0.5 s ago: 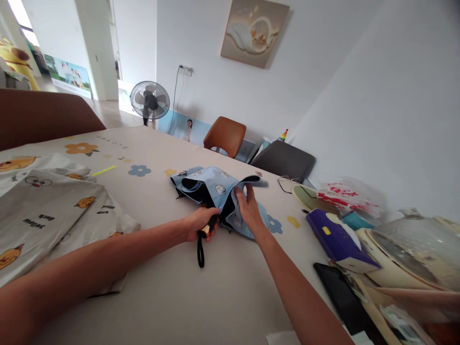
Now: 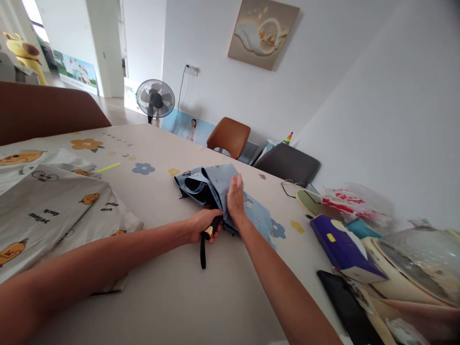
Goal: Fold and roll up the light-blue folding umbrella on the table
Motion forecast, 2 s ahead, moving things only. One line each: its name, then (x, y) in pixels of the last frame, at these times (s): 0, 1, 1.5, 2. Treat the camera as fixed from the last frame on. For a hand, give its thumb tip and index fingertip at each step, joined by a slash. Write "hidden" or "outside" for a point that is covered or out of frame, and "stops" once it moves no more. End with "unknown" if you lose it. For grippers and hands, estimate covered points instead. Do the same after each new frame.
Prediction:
right hand: (235, 177)/(239, 173) (216, 199)/(215, 194) (222, 187)/(220, 183) (212, 186)/(218, 183)

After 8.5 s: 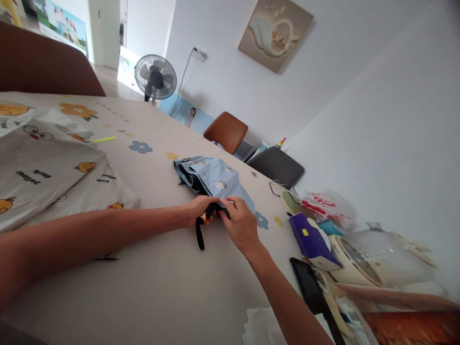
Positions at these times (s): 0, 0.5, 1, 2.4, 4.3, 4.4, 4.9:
right hand: (224, 210)/(220, 200) (221, 206)/(219, 200) (219, 201)/(215, 196) (262, 207)/(264, 208) (234, 168)/(228, 166) (230, 168)/(226, 166) (231, 203)/(232, 193)

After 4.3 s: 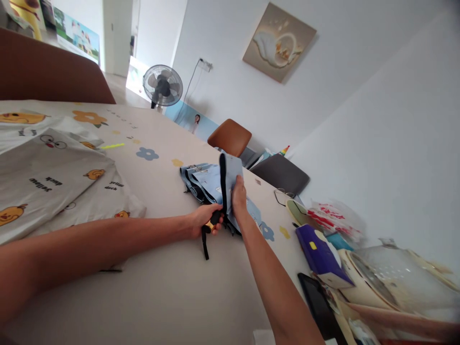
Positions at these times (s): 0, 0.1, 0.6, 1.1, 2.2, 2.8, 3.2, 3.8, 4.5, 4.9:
light-blue folding umbrella: (220, 190) (219, 189) (219, 191) (219, 192) (223, 193) (226, 194) (230, 197) stops
left hand: (222, 207)/(222, 214) (222, 208)/(222, 214) (221, 207)/(223, 214) (222, 207)/(224, 215) (226, 211)/(220, 219) (224, 215)/(222, 220) (227, 217)/(228, 225) (225, 214)/(228, 222) (228, 220)/(226, 228) (228, 220)/(229, 228)
right hand: (238, 177)/(233, 174) (235, 176)/(230, 174) (236, 214)/(237, 203) (227, 216)/(223, 204) (234, 223)/(221, 211) (234, 224)/(228, 205) (235, 218)/(226, 211) (230, 217)/(223, 212) (234, 217)/(226, 212) (230, 213)/(221, 202)

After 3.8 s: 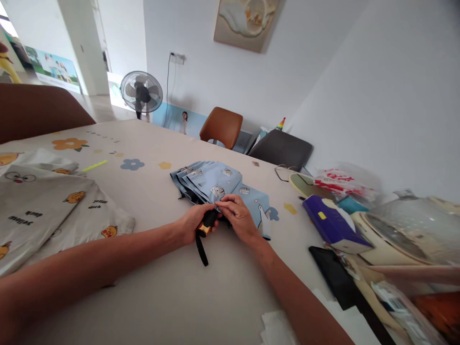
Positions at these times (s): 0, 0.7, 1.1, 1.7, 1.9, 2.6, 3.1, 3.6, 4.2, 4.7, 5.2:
light-blue folding umbrella: (218, 188) (221, 188) (220, 189) (222, 192) (223, 192) (222, 192) (222, 193) (222, 193) (222, 193) (223, 192) (228, 192)
right hand: (221, 207)/(214, 204) (225, 207)/(216, 203) (220, 203)/(211, 194) (262, 190)/(260, 188) (266, 196)/(265, 201) (259, 198)/(257, 198) (263, 194)/(268, 198) (264, 212)/(259, 209) (269, 203)/(269, 198) (266, 195)/(251, 194) (238, 192)/(239, 183)

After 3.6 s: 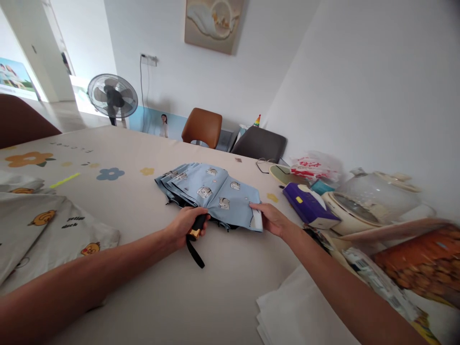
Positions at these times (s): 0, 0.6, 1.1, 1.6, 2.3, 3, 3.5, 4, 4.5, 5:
light-blue folding umbrella: (208, 192) (208, 191) (209, 191) (214, 190) (214, 196) (215, 197) (223, 208) (232, 213) (230, 214) (233, 205)
left hand: (208, 209)/(208, 217) (208, 209)/(208, 217) (208, 209)/(208, 217) (209, 208)/(212, 216) (211, 216)/(218, 222) (217, 220)/(214, 232) (224, 231)/(220, 245) (224, 239)/(221, 249) (224, 240)/(220, 245) (221, 215)/(219, 234)
right hand: (249, 204)/(245, 202) (252, 195)/(252, 190) (249, 188)/(236, 189) (224, 189)/(224, 180) (211, 190)/(209, 199) (212, 192)/(208, 195) (234, 177)/(233, 173) (234, 180)/(236, 182) (231, 182)/(232, 179) (261, 183)/(262, 174)

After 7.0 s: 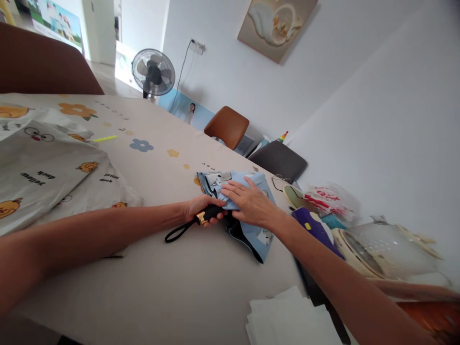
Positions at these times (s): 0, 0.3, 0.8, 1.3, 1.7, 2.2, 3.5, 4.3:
light-blue folding umbrella: (241, 203) (243, 209) (246, 213) (248, 216) (259, 228) (263, 237) (246, 202) (230, 191)
left hand: (225, 203)/(225, 213) (229, 208)/(225, 218) (228, 208)/(225, 218) (230, 211)/(229, 223) (240, 214)/(224, 227) (236, 223)/(227, 238) (222, 208)/(224, 214) (220, 209)/(226, 216)
right hand: (234, 208)/(220, 194) (231, 209)/(226, 203) (237, 218)/(227, 208) (228, 216)/(228, 209) (240, 220)/(235, 217) (245, 227)/(239, 227) unknown

